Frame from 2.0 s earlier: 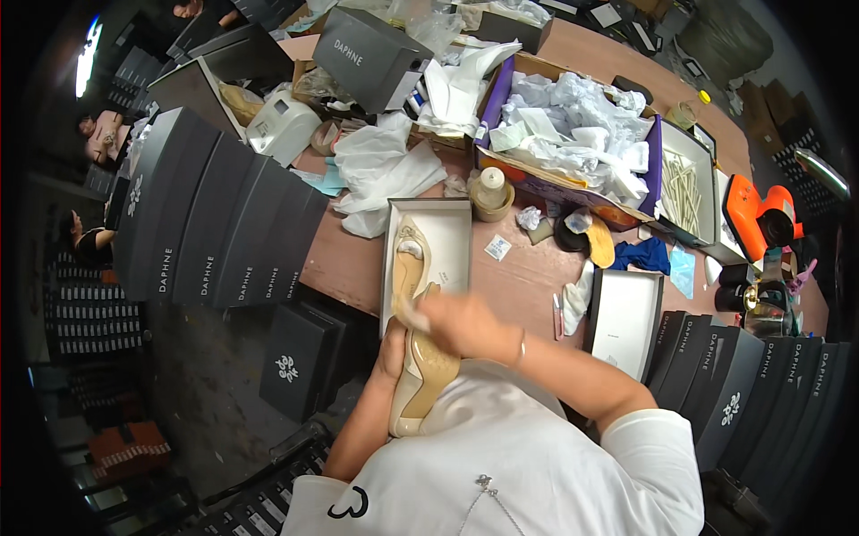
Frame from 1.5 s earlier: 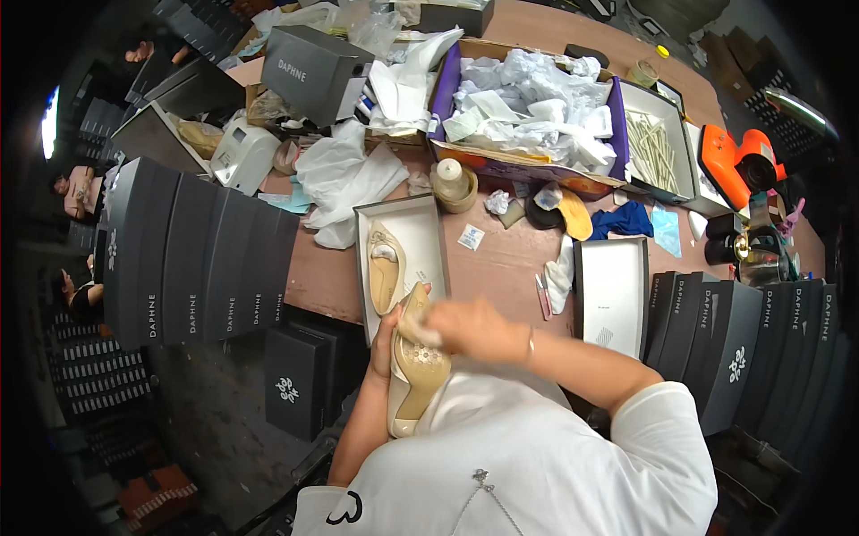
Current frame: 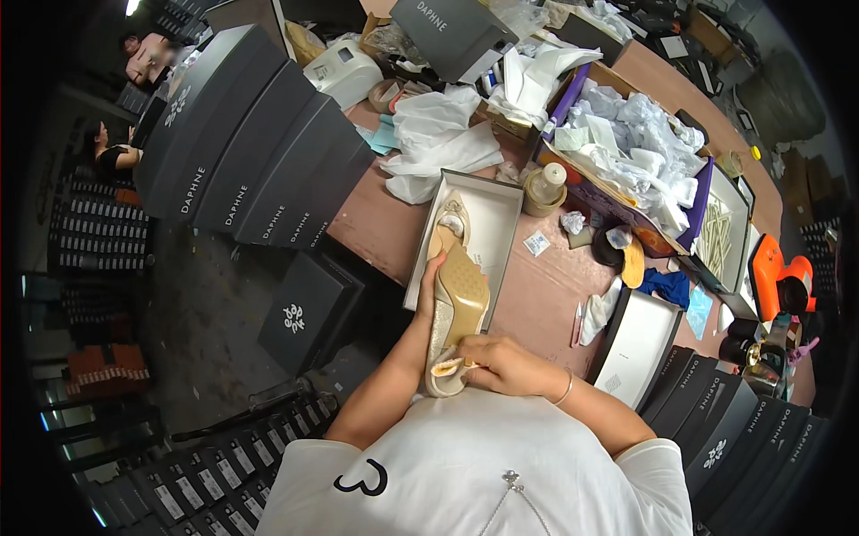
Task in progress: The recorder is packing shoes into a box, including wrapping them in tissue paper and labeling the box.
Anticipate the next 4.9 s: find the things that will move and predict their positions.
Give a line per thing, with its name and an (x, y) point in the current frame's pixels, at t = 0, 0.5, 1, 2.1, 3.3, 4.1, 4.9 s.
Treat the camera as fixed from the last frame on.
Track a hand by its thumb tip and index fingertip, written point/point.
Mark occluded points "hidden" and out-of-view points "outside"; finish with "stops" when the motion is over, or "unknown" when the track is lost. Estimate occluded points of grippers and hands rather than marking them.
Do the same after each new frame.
cream high-heeled shoe: (456, 319) (451, 318) (461, 314) (451, 333) (368, 186) stops
cream high-heeled shoe: (448, 228) (448, 228) (448, 228) (448, 228) (470, 294) (465, 318) (454, 316)
small yellowish cleaning cloth: (450, 366) (467, 304) (487, 284) (493, 270) (557, 190) (470, 326) (453, 346)
left hand: (437, 249)/(468, 253) (443, 245)/(475, 243) (464, 241)/(498, 241) (464, 252)/(499, 255) (430, 318)/(436, 314) (478, 268)/(503, 265) (452, 261)/(486, 259)
right hand: (468, 372)/(459, 361) (475, 339)/(472, 329) (487, 325)/(493, 316) (491, 320)/(497, 310) (545, 201)/(537, 202) (478, 347)/(482, 338) (475, 336)/(479, 328)

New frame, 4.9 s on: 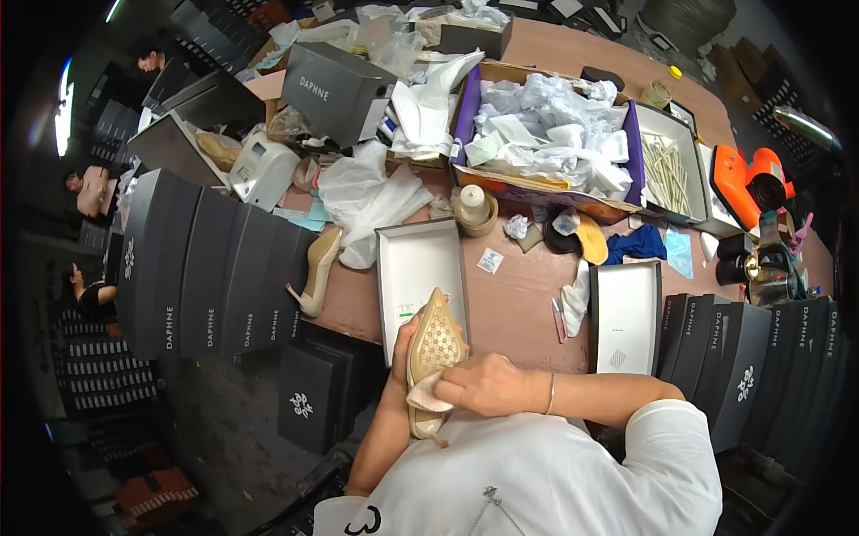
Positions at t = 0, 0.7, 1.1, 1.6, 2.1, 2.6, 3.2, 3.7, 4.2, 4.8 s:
cream high-heeled shoe: (319, 267) (319, 267) (319, 267) (319, 267) (319, 267) (319, 267) (319, 267) (330, 254) (394, 350) (396, 351)
cream high-heeled shoe: (435, 359) (431, 373) (415, 360) (416, 357) (432, 358) (427, 357) (432, 309) (445, 285) (441, 311) (459, 308)
small yellowish cleaning cloth: (427, 394) (418, 303) (417, 415) (413, 372) (408, 384) (425, 376) (503, 317) stops
left hand: (408, 314)/(442, 298) (401, 313)/(435, 302) (387, 315)/(415, 303) (390, 315)/(420, 304) (409, 314)/(444, 304) (402, 313)/(440, 299) (387, 268)/(403, 250) (329, 282)/(306, 258) (398, 337)/(419, 341) (401, 341)/(426, 336)
right hand: (450, 375)/(450, 368) (424, 337)/(429, 327) (432, 412)/(431, 407) (434, 369)/(425, 362) (431, 369)/(434, 361) (453, 384)/(454, 378) (442, 352)/(433, 339) (454, 317)/(446, 298) (461, 326)/(435, 322) (475, 340)/(461, 312)

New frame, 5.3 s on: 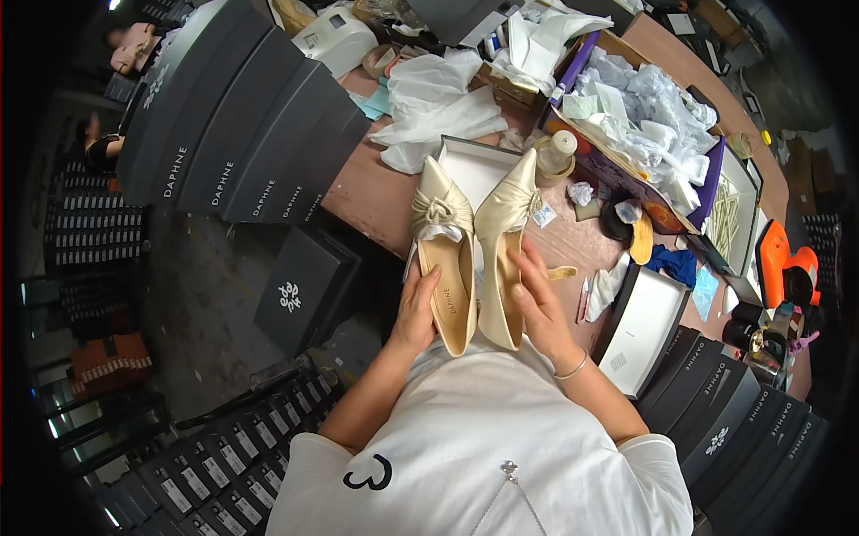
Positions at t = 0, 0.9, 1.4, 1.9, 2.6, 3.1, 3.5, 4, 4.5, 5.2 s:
cream high-heeled shoe: (444, 255) (452, 260) (371, 189) (362, 187) stops
cream high-heeled shoe: (503, 251) (502, 259) (552, 257) (558, 262) stops
translucent white shoe bag: (447, 127) (447, 127) (447, 127) (430, 121) (430, 234) (431, 250) (423, 257) (368, 195) (443, 240) (448, 229)
left hand: (434, 267)/(439, 239) (438, 277)/(437, 249) (365, 190)/(369, 187) (353, 217)/(344, 204) (400, 259)/(394, 227) (390, 234)/(388, 211) (376, 278)/(370, 259) (302, 246)/(298, 225) (400, 296)/(403, 281) (410, 246)/(415, 232)
right hand: (508, 292)/(512, 249) (518, 297)/(526, 257) (556, 257)/(557, 229) (473, 118)/(477, 117) (456, 212)/(456, 241) (566, 289)/(574, 269) (476, 259)/(465, 231) (500, 189)/(469, 153) (493, 277)/(490, 264) (562, 312)/(572, 279)

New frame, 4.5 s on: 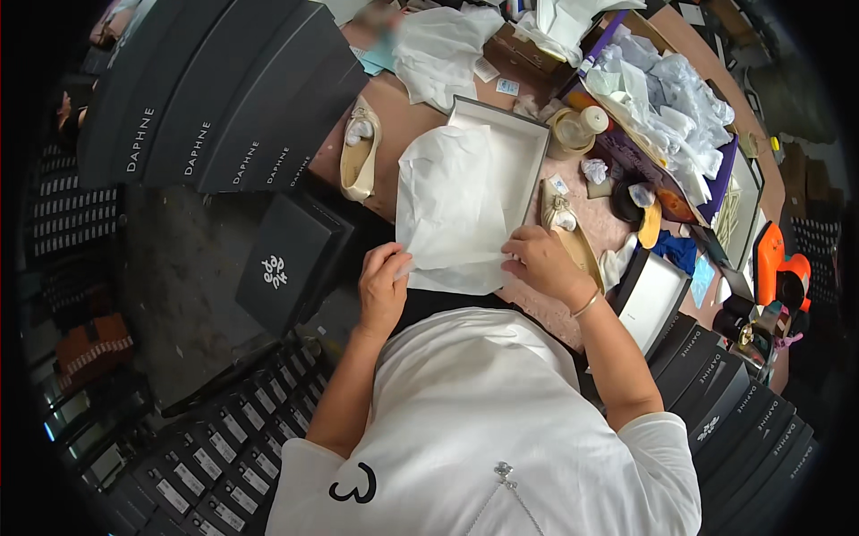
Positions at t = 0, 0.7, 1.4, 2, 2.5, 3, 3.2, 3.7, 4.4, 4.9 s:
cream high-heeled shoe: (569, 234) (566, 241) (528, 272) (520, 252) (532, 245) (579, 248) (597, 249) stops
translucent white shoe bag: (451, 210) (469, 200) (511, 236) (504, 231) (547, 256) (584, 256) (595, 258) stops
large white tissue paper sheet: (557, 27) (557, 27) (557, 27) (557, 27) (557, 27) (557, 27) (560, 20) (498, 65) (483, 160) (515, 164)
crumpled white tissue paper: hidden hidden hidden hidden hidden hidden hidden (588, 66) (617, 91) hidden
left hand: (402, 271)/(407, 256) (421, 218)/(428, 203) (480, 211)/(488, 193) (495, 303)/(534, 285) (517, 378)/(544, 368) (489, 211)/(492, 194) (517, 212)/(518, 192) (477, 96)/(479, 92) (417, 136)/(426, 120) (467, 203)/(476, 181)
right hand: (507, 255)/(504, 241) (570, 294)/(582, 260) (584, 310)/(554, 285) (576, 284)/(538, 248) (506, 272)/(515, 246) (586, 247)/(587, 223) (546, 60)/(552, 43) (533, 154)/(538, 113) (653, 65)/(623, 55) (489, 237)/(477, 204)

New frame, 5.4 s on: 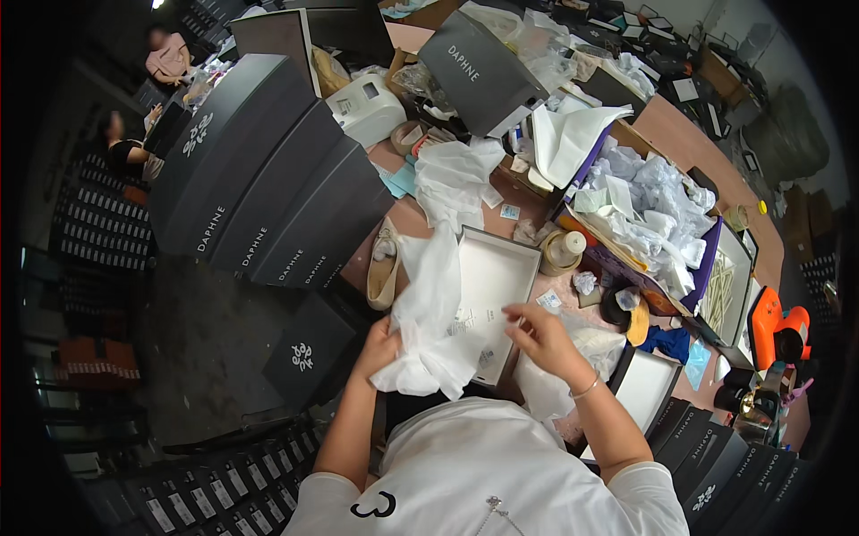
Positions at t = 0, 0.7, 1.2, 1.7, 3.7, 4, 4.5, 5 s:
cream high-heeled shoe: (383, 265) (383, 265) (383, 265) (383, 265) (383, 265) (383, 265) (463, 293) (534, 376)
translucent white shoe bag: (455, 181) (512, 250) (610, 309) (614, 343) (424, 364) (371, 369) (355, 337) (449, 269)
large white tissue paper sheet: (429, 322) (472, 344) (473, 239) (539, 150) (554, 140) stops
left hand: (412, 326)/(419, 319) (434, 352)/(444, 337) (421, 259)/(420, 242) (525, 180)/(529, 180) (363, 349)/(366, 334) (319, 351)/(324, 335) (321, 320)/(325, 307) (436, 283)/(437, 271)
right hand: (509, 331)/(506, 310) (602, 207)/(564, 195) (694, 268)/(665, 284) (679, 311)/(656, 324) (423, 372)/(415, 360) (381, 317)/(393, 283) (529, 331)/(491, 315) (611, 413)/(572, 397)

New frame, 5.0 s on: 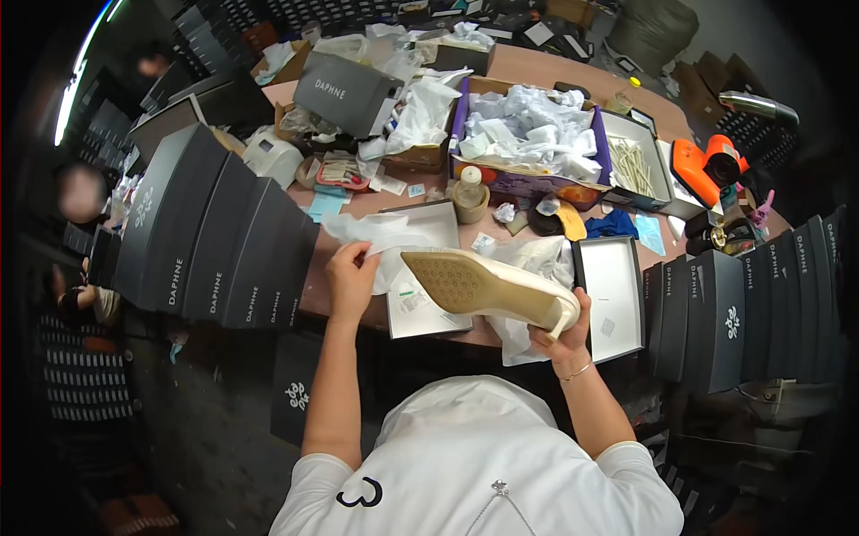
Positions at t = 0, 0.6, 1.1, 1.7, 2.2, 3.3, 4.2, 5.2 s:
cream high-heeled shoe: (493, 288) (450, 291) (448, 293) (434, 270) (431, 268) (486, 276) (403, 283) (403, 283)
cream high-heeled shoe: (537, 260) (537, 260) (537, 260) (537, 260) (537, 260) (537, 260) (528, 276) (430, 262)
translucent white shoe bag: (530, 275) (530, 275) (530, 275) (530, 275) (530, 275) (530, 275) (527, 281) (431, 268)
translucent white shoe bag: (380, 241) (406, 247) (411, 244) (406, 256) (419, 268) (482, 275) (402, 284) (402, 284)
left hand: (374, 255)/(370, 246) (402, 293)/(389, 270) (385, 271)/(384, 266) (418, 307)/(426, 281) (455, 341)/(468, 318) (454, 333)/(441, 281) (475, 281)/(477, 293) (444, 276)/(443, 281)
right hand: (581, 285)/(535, 287) (509, 284)/(476, 287) (507, 288)/(474, 287) (481, 279)/(452, 273) (426, 310)/(420, 290) (466, 273)/(461, 262) (537, 293)/(529, 270) (494, 307)/(507, 283)

